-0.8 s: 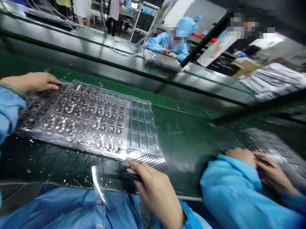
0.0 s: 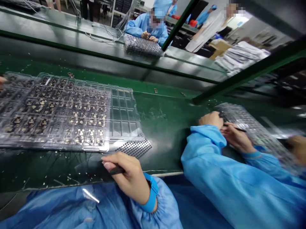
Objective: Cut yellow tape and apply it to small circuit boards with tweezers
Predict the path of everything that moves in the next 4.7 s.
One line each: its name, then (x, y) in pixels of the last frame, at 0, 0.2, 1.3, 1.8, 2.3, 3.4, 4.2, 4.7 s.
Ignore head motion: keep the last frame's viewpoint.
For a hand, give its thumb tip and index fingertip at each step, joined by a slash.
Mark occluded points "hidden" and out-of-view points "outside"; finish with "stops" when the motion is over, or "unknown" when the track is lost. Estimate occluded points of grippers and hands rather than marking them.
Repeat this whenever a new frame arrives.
black tweezers: (116, 170) (110, 160) (123, 178) (108, 204) (44, 146) (30, 84) (2, 86) (26, 103)
small circuit board with wire: hidden (87, 174) (99, 175) (80, 192) (28, 119) hidden hidden hidden
right hand: (105, 163)/(100, 162) (97, 160)/(88, 170) (103, 172)/(99, 179) (86, 197)/(76, 195) (37, 125)/(17, 123) (32, 84)/(29, 83) (2, 92)/(10, 89) unknown

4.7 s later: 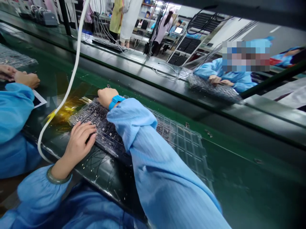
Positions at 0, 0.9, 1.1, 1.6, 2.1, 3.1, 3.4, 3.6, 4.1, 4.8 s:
black tweezers: (115, 117) (188, 210) outside outside outside outside outside outside outside (202, 224)
small circuit board with wire: hidden (156, 192) (158, 191) (175, 205) (168, 212) outside outside outside outside outside
left hand: (94, 135)/(97, 131) (147, 188)/(150, 190) (149, 188)/(153, 193) (161, 193)/(160, 188) (164, 197)/(159, 200) (158, 225)/outside outside outside stops

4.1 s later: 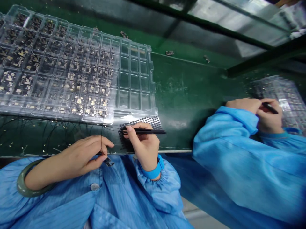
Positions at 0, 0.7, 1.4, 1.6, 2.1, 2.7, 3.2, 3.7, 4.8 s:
black tweezers: (144, 132) (142, 127) (146, 147) (139, 141) (137, 142) (160, 143) (128, 155) (119, 178) (73, 166)
small circuit board with wire: (108, 162) (108, 161) (107, 148) (105, 147) (104, 145) (108, 143) (105, 150) (99, 153) (45, 153)
left hand: (103, 155)/(105, 157) (103, 154)/(105, 158) (103, 138)/(104, 141) (102, 137)/(105, 140) (103, 136)/(104, 139) (99, 133)/(103, 137) (103, 139)/(97, 143) (95, 144)/(95, 149) (44, 152)/(53, 129)
right hand: (128, 126)/(129, 128) (127, 123)/(130, 126) (130, 139)/(135, 141) (123, 133)/(128, 135) (117, 135)/(123, 136) (152, 135)/(136, 136) (111, 145)/(110, 151) (103, 154)/(97, 159) (57, 141)/(52, 148)

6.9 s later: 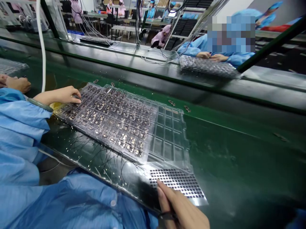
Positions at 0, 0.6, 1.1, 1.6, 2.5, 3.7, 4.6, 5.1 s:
black tweezers: (166, 216) (153, 220) (149, 220) (148, 192) (160, 199) (201, 204) (178, 193) (178, 191)
small circuit board with wire: (78, 99) (78, 101) (77, 99) (122, 176) (133, 182) (137, 202) (139, 209) (139, 209)
left hand: (81, 102)/(80, 99) (82, 105)/(80, 100) (83, 105)/(80, 100) (113, 169)/(130, 156) (126, 174)/(126, 178) (127, 191)/(124, 199) (133, 199)/(130, 206) (132, 198)/(129, 205)
right hand: (159, 194)/(153, 182) (150, 197)/(145, 185) (146, 196)/(140, 185) (134, 179)/(129, 174) (141, 178)/(140, 182) (210, 199)/(185, 191) (163, 180)/(165, 183) (162, 177)/(166, 182)

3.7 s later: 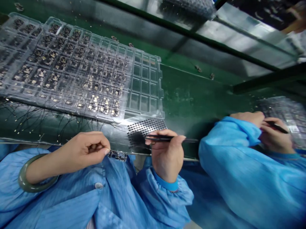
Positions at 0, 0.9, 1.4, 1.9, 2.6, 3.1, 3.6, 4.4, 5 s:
black tweezers: (171, 139) (153, 135) (153, 133) (154, 134) (153, 132) (144, 134) (141, 135) (145, 138) (143, 139)
left hand: (107, 150)/(105, 156) (115, 152)/(113, 159) (114, 152)/(112, 158) (114, 151)/(112, 158) (114, 152)/(111, 157) (115, 148)/(111, 151) (114, 146)/(111, 149) stops
right hand: (179, 133)/(159, 133) (141, 129)/(142, 131) (140, 127)/(143, 130) (141, 128)/(143, 129) (140, 126)/(142, 130) (135, 131)/(136, 135) (130, 131)/(132, 135) (135, 132)/(135, 137) (134, 132)/(134, 137)

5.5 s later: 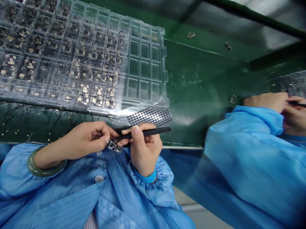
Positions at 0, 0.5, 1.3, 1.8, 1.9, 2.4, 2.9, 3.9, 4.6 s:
black tweezers: (143, 134) (142, 135) (141, 133) (139, 133) (139, 133) (138, 134) (139, 136) (150, 160) (141, 185)
small circuit board with wire: (114, 146) (113, 145) (113, 143) (111, 143) (111, 143) (111, 143) (110, 142) (112, 143) (113, 153)
left hand: (111, 139)/(107, 142) (109, 139)/(106, 141) (109, 138)/(106, 141) (108, 138)/(106, 140) (108, 138)/(106, 140) (107, 138)/(104, 140) (108, 138)/(104, 140) (108, 138)/(106, 141) (104, 148)/(104, 151)
right hand: (134, 126)/(135, 131) (134, 125)/(135, 131) (136, 123)/(134, 130) (133, 124)/(132, 130) (134, 124)/(133, 130) (136, 126)/(126, 136) (135, 128)/(120, 134) (134, 148)/(135, 149) (120, 159)/(115, 158)

